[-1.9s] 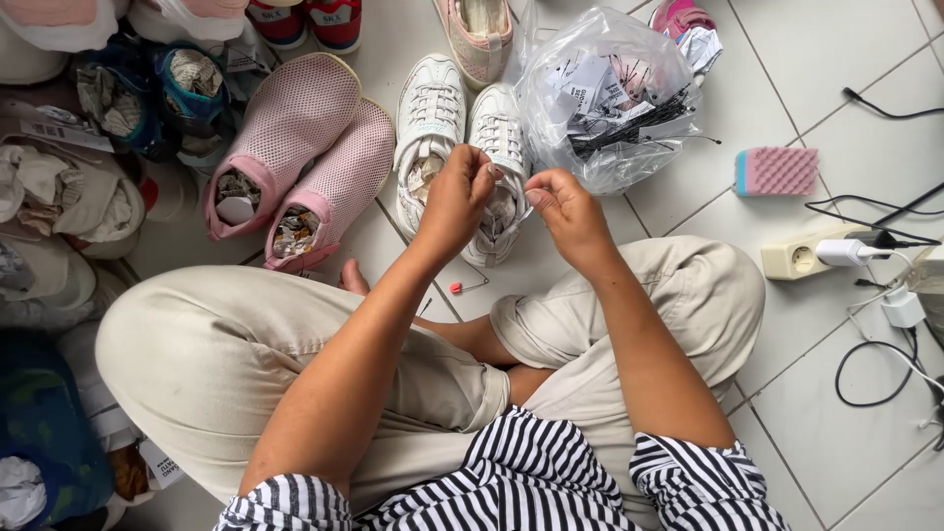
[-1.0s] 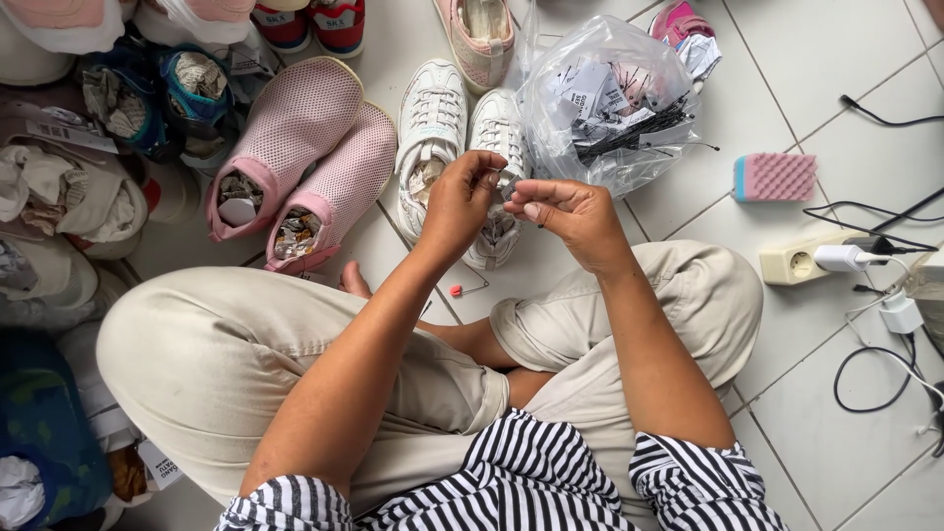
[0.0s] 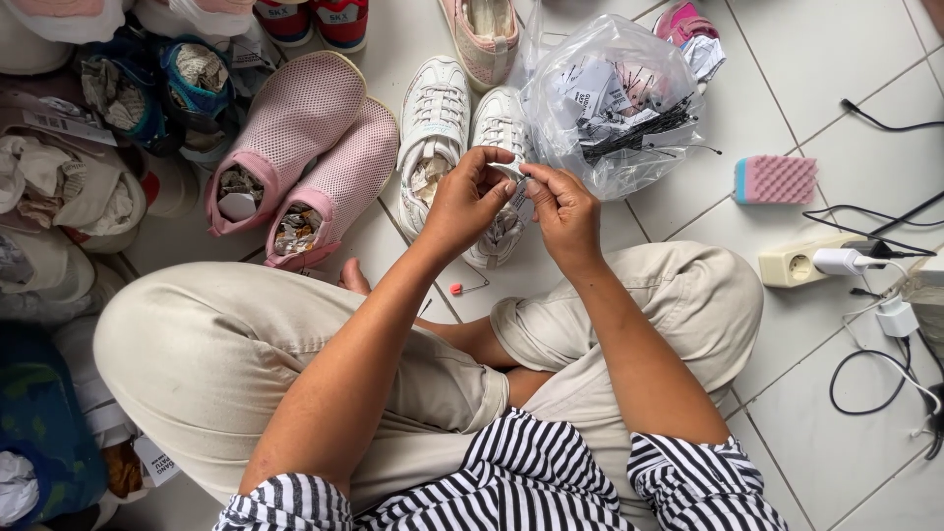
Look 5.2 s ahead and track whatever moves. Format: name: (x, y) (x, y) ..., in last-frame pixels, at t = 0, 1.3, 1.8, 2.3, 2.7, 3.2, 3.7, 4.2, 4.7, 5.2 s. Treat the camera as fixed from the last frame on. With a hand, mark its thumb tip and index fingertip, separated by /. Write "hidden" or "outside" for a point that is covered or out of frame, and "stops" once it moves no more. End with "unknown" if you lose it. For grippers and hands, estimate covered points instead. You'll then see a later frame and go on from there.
left hand: (512, 184)/(511, 159) (511, 187)/(514, 159) (514, 186)/(514, 158) (515, 189)/(516, 160) (514, 190)/(517, 161) (512, 195)/(514, 167) (514, 193)/(508, 171) (511, 194)/(502, 174) stops
right hand: (534, 177)/(523, 166) (538, 175)/(527, 175) (531, 178)/(520, 178) (529, 180)/(523, 179) (532, 181)/(526, 181) (526, 185)/(520, 189) (524, 183)/(518, 190) (529, 187)/(521, 183) (529, 187)/(523, 192) (522, 185)/(515, 197)

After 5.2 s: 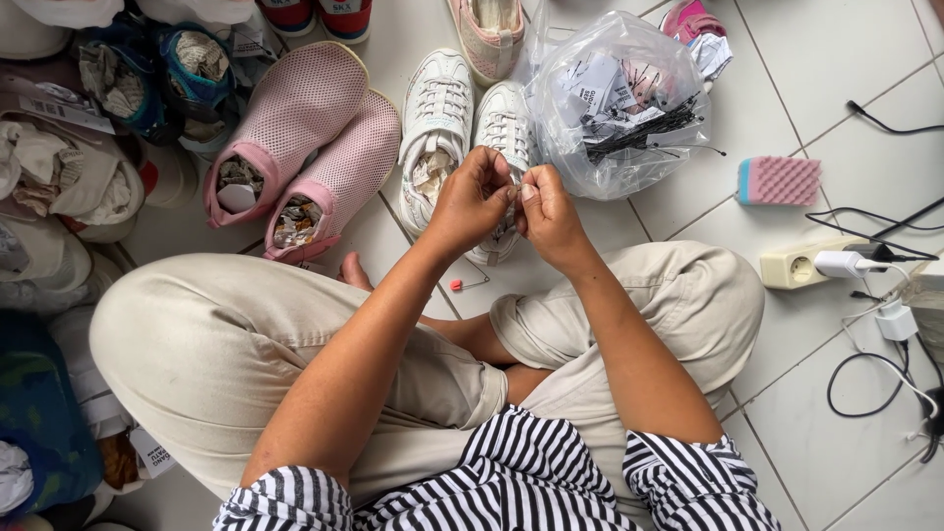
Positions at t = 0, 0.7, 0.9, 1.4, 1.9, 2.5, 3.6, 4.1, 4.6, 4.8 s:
white lace-up sneaker: (435, 133) (435, 133) (435, 133) (435, 133) (432, 129) (419, 149) (73, 257) outside outside outside
white lace-up sneaker: (503, 156) (503, 156) (503, 156) (503, 156) (494, 177) (495, 180) (326, 261) outside outside outside
white paper tag: hidden hidden (524, 184) (547, 198) (531, 177) hidden hidden hidden outside outside
left hand: (511, 193)/(505, 176) (509, 181)/(507, 172) (479, 169)/(478, 155) (435, 174)/(432, 159) (433, 184)/(405, 183) (419, 191)/(401, 191) (211, 500)/(121, 424) outside outside outside
right hand: (525, 180)/(517, 192) (535, 175)/(527, 175) (531, 194)/(536, 169) (563, 220)/(564, 218) (487, 231)/(535, 211) (510, 227)/(548, 191) (431, 351)/(424, 247) outside outside outside

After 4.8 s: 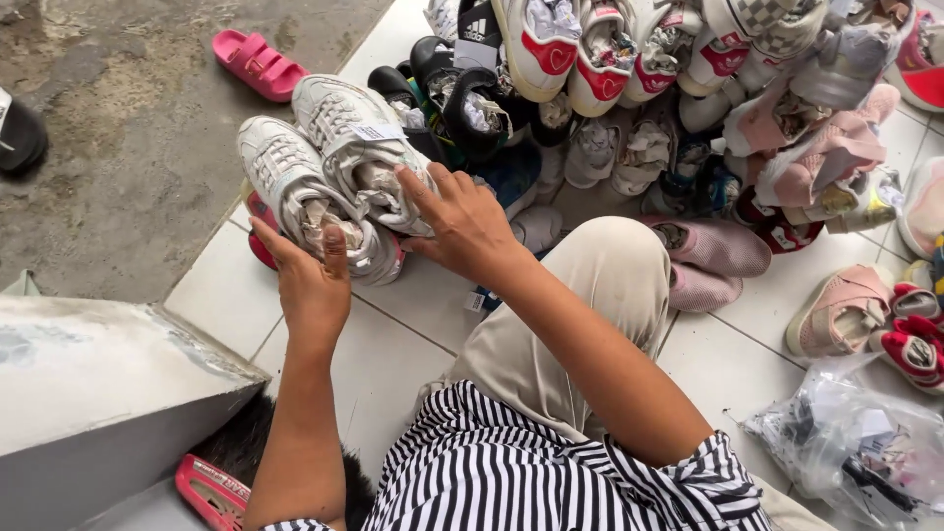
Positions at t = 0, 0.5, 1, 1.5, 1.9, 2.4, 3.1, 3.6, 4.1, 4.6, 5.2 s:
white lace-up sneaker: (310, 196) (332, 237) (332, 237) (332, 237) (332, 237) hidden hidden hidden hidden hidden hidden
white lace-up sneaker: (364, 152) (380, 181) (380, 181) (380, 181) (380, 181) (380, 181) (380, 181) (380, 181) hidden hidden hidden
pink mesh slip-on shoe: (708, 245) (708, 245) (708, 245) (708, 245) (682, 250) (728, 261) (713, 298) (704, 301) (722, 308) (742, 312) outside
pink mesh slip-on shoe: (701, 289) (701, 289) (701, 289) (701, 289) (701, 289) (709, 310) (738, 337) (743, 337) (727, 350) (731, 355) outside
white paper tag: (378, 133) (352, 132) (352, 132) (352, 132) (352, 132) hidden hidden hidden hidden hidden hidden
left hand: (332, 224)/(256, 221) (300, 212)/(254, 201) unknown
right hand: (408, 239)/(398, 170) (601, 303)/(606, 288) (631, 390)/(646, 399) (665, 403)/(680, 402) (672, 338)/(675, 346) (704, 335)/(696, 337) (698, 363)/(718, 377) (693, 369)/(727, 373) (662, 382)/(707, 380) (669, 381)/(709, 384) outside

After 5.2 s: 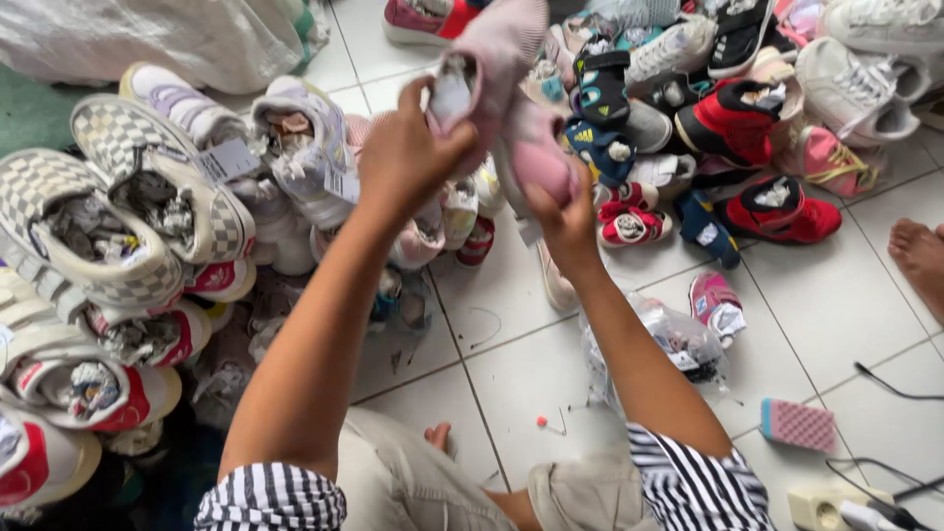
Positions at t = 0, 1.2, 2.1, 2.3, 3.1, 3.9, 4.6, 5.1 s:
pink mesh slip-on shoe: (484, 71) (416, 91) (437, 88) (405, 90) stops
pink mesh slip-on shoe: (537, 155) (451, 126) stops
red toddler sandal with bow: (625, 196) (625, 196) (625, 196) (625, 196) (611, 190) (618, 212) (485, 333) (477, 365)
red toddler sandal with bow: (634, 227) (634, 227) (634, 227) (634, 227) (631, 220) (628, 240) (532, 363) (515, 371)
left hand: (474, 129)/(433, 92) (413, 59)/(395, 63) (458, 106)/(437, 88) (575, 227)/(581, 218) (571, 224)/(576, 201) (581, 210)/(576, 211) (461, 373)/(453, 386) (469, 390)/(455, 372)
right hand: (534, 192)/(557, 161) (468, 189)/(480, 168) (703, 348)/(696, 341) (729, 344)/(733, 335) (605, 253)/(612, 230) (615, 261)/(618, 261) (534, 412)/(547, 418) (524, 410)/(524, 402)

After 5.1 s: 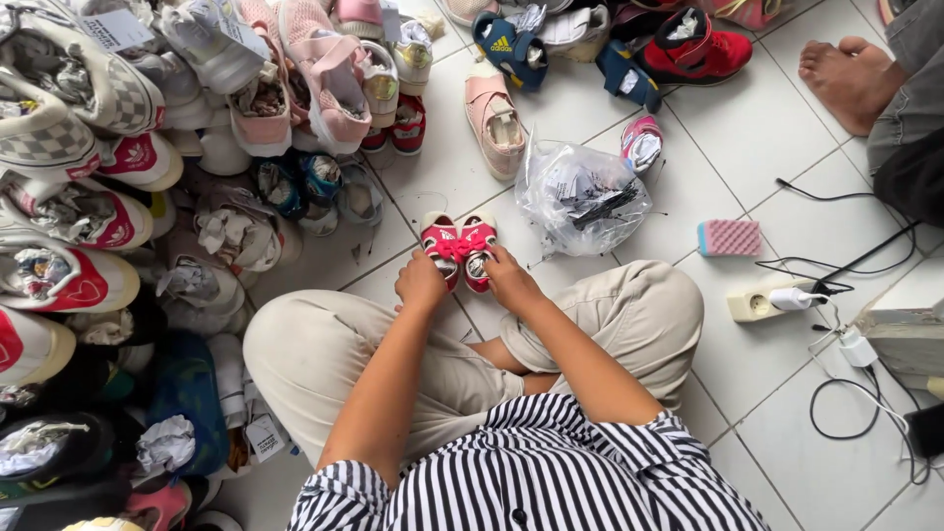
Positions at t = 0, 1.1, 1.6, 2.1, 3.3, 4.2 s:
clear plastic bag of tags and fasteners: (584, 196) (584, 196) (584, 196) (584, 196) (573, 236) (567, 235)
left hand: (437, 274)/(422, 261) (402, 247)/(409, 245) (434, 257)/(408, 257) (437, 261)/(406, 243) (532, 284)/(528, 279) (524, 232)/(530, 223)
right hand: (490, 282)/(489, 274) (447, 266)/(450, 266) (514, 294)/(517, 279) (547, 259)/(549, 246) (555, 269)/(561, 253) (611, 216)/(610, 212)

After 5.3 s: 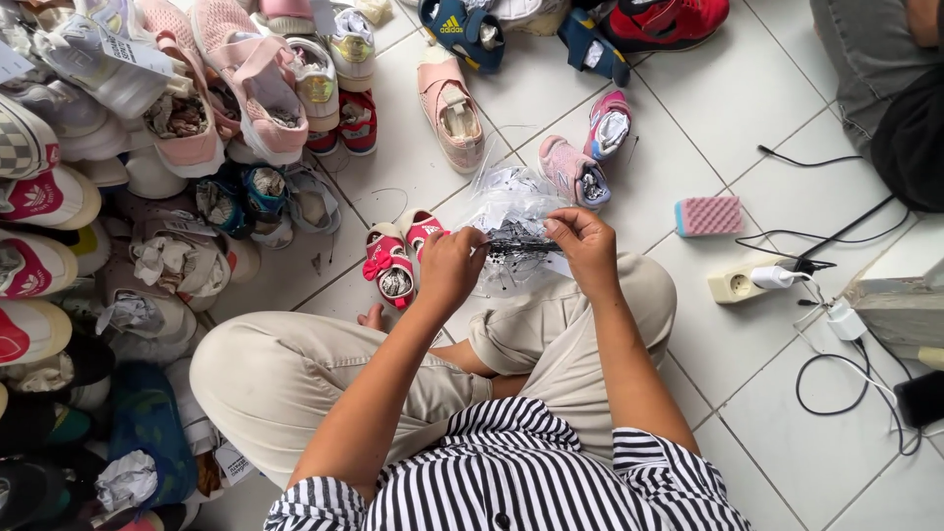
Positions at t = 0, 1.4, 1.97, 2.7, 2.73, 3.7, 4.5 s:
clear plastic bag of tags and fasteners: (516, 229) (521, 226) (521, 226) (521, 226) (521, 226) (525, 208) (516, 216)
white paper tag: hidden (503, 242) (479, 262) (446, 307) (447, 307) (426, 266) (436, 291)
left hand: (485, 249)/(481, 241) (486, 241)/(492, 246) (474, 256)/(483, 258) (434, 293)/(439, 296) (435, 295)/(440, 297) (415, 253)/(419, 254) (428, 275)/(429, 266)
right hand: (548, 221)/(548, 215) (506, 247)/(511, 260) (479, 269)/(484, 254) (490, 327)/(492, 325) (494, 318)/(497, 315) (482, 253)/(499, 225) (440, 272)/(432, 274)

